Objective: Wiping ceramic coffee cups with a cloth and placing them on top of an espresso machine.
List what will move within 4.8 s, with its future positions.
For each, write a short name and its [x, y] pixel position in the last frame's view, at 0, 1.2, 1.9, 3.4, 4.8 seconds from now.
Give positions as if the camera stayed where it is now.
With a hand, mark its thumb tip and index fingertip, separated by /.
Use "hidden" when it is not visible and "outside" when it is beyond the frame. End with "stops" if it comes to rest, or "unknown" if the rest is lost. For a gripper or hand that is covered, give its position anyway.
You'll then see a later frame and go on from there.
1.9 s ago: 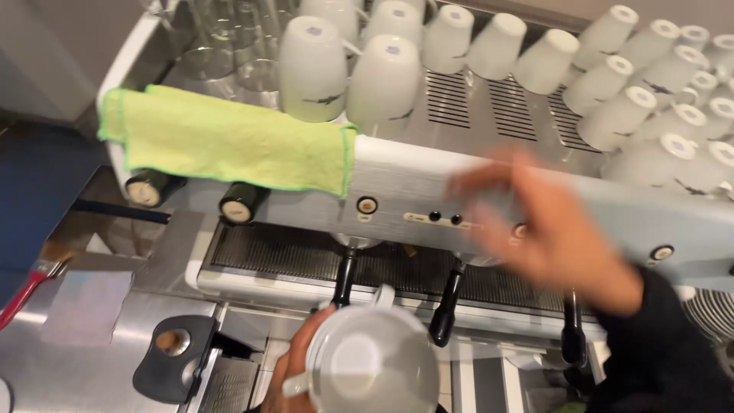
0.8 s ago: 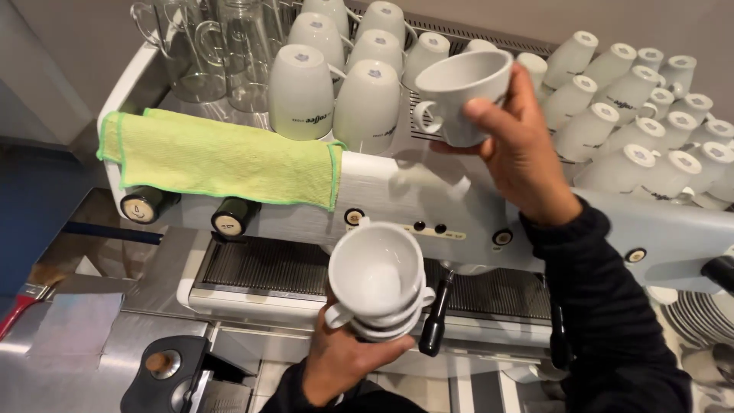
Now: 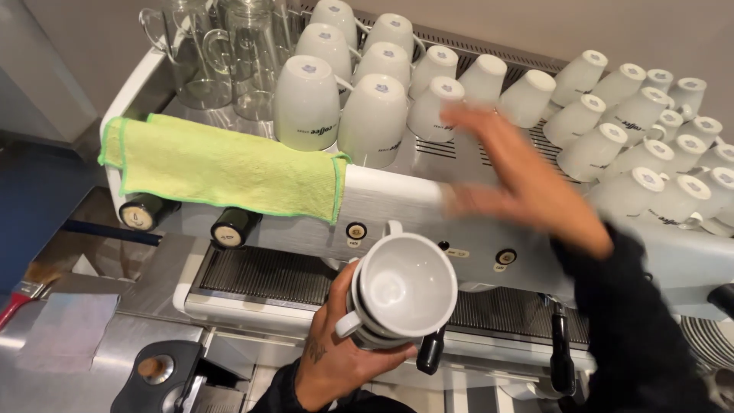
white ceramic cup: [407, 285] [486, 114] [501, 110] [501, 110] hidden
white ceramic cup: hidden [413, 288] [565, 148] [554, 127] hidden
white ceramic cup: hidden hidden [426, 292] [441, 153] hidden
left hand: [412, 355]/[359, 256] [427, 352]/[383, 253] [442, 344]/[403, 246] outside/[389, 297] outside/[414, 385]
right hand: [451, 207]/[448, 111] [472, 128]/[484, 65] [565, 189]/[621, 94] [443, 176]/[433, 126] [481, 162]/[492, 114]

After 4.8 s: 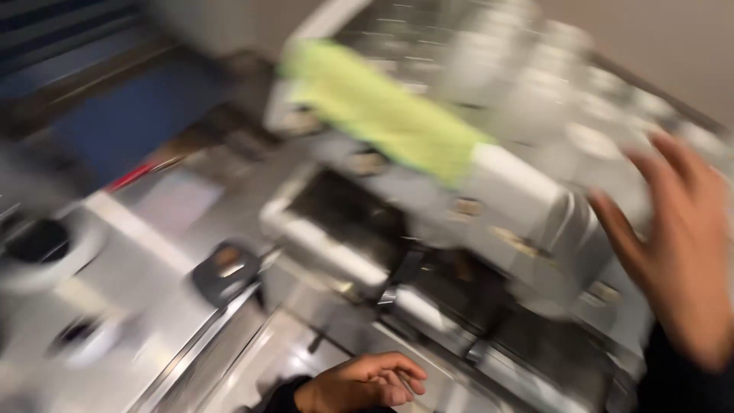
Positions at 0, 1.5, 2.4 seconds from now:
white ceramic cup: hidden outside [42, 384]
left hand: [399, 390]/[422, 376] outside outside
right hand: [588, 200]/[624, 159] outside outside/[72, 357]

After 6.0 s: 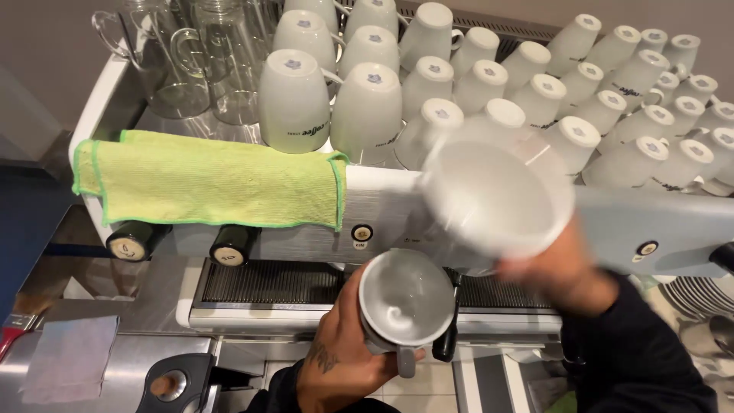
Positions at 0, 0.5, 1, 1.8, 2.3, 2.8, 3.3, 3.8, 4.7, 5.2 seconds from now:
white ceramic cup: [497, 193] [435, 66] [450, 75] [450, 75] [450, 75] [450, 75] [450, 75] [450, 75] hidden hidden
white ceramic cup: [406, 298] [406, 314] [400, 288] [451, 140] [469, 132] [469, 132] [469, 132] [469, 132] hidden hidden
white ceramic cup: hidden hidden hidden [414, 311] [449, 277] [477, 121] [490, 49] [517, 42] hidden hidden
white ceramic cup: hidden hidden hidden hidden hidden [446, 294] [407, 307] [453, 248] hidden hidden
left hand: [424, 351]/[372, 256] [423, 366]/[368, 271] [427, 355]/[370, 252] [432, 367]/[379, 258] [458, 328]/[379, 223] [469, 343]/[394, 228] [439, 365]/[356, 248] [424, 262]/[443, 210] unknown
right hand: [465, 285]/[470, 164] [456, 95]/[416, 39] [454, 300]/[406, 192] [484, 150]/[426, 120] [434, 340]/[439, 229] [568, 31]/[570, 20] [505, 70]/[475, 32] [494, 310]/[486, 202] [455, 94]/[428, 54] outside

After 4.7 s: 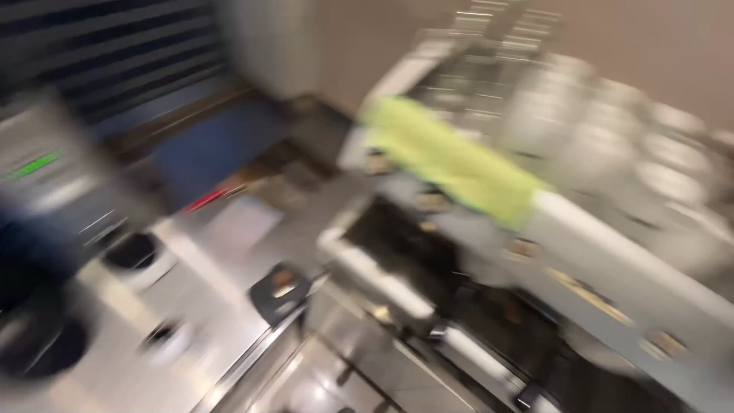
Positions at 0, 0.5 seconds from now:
right hand: [635, 187]/[628, 143] [289, 380]/[266, 346]

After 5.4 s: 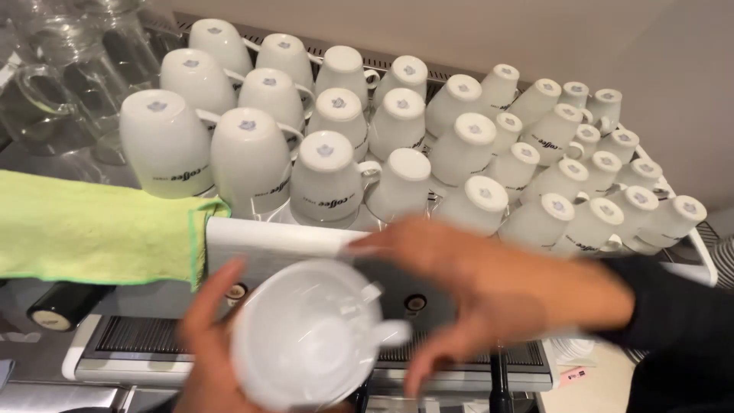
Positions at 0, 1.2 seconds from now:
white ceramic cup: [310, 335] [414, 168]
left hand: [356, 405]/[251, 254] outside/[215, 293]
right hand: [413, 352]/[357, 232] [401, 118]/[455, 142]

